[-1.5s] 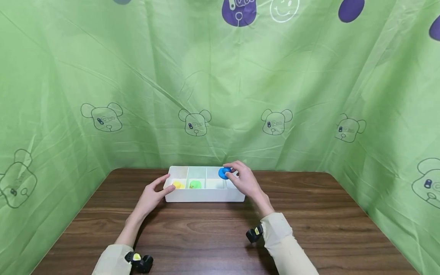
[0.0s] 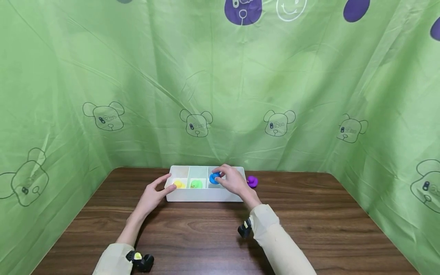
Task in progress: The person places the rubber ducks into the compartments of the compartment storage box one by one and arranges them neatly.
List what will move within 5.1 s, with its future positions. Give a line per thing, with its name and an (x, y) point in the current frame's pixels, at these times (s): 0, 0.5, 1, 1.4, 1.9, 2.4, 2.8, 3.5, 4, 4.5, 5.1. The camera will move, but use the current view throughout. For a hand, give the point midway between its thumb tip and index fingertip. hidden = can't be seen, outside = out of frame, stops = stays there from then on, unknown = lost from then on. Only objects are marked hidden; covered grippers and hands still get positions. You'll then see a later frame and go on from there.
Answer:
right hand: (212, 176) (212, 181) (210, 183) (211, 183) (210, 182) (213, 180) (215, 179) (225, 174) (233, 171) (241, 172) (249, 177)

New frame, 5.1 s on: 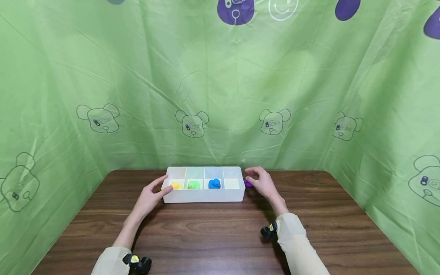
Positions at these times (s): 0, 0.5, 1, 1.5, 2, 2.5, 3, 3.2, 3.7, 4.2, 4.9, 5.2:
purple rubber duck: (250, 183) (250, 181) (250, 182) (250, 182) (251, 177) (249, 173) (242, 172) (240, 173) (234, 178) (231, 183) stops
right hand: (246, 176) (247, 179) (247, 182) (248, 180) (250, 175) (247, 171) (242, 171) (238, 173) (233, 178) (230, 182) stops

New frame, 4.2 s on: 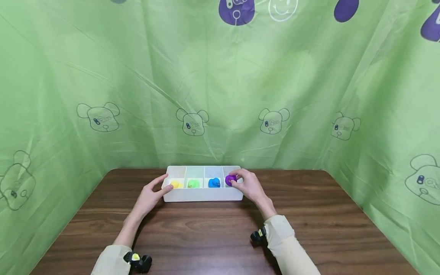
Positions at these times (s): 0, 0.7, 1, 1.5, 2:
right hand: (229, 180) (226, 179) (226, 180) (233, 174) (240, 175)

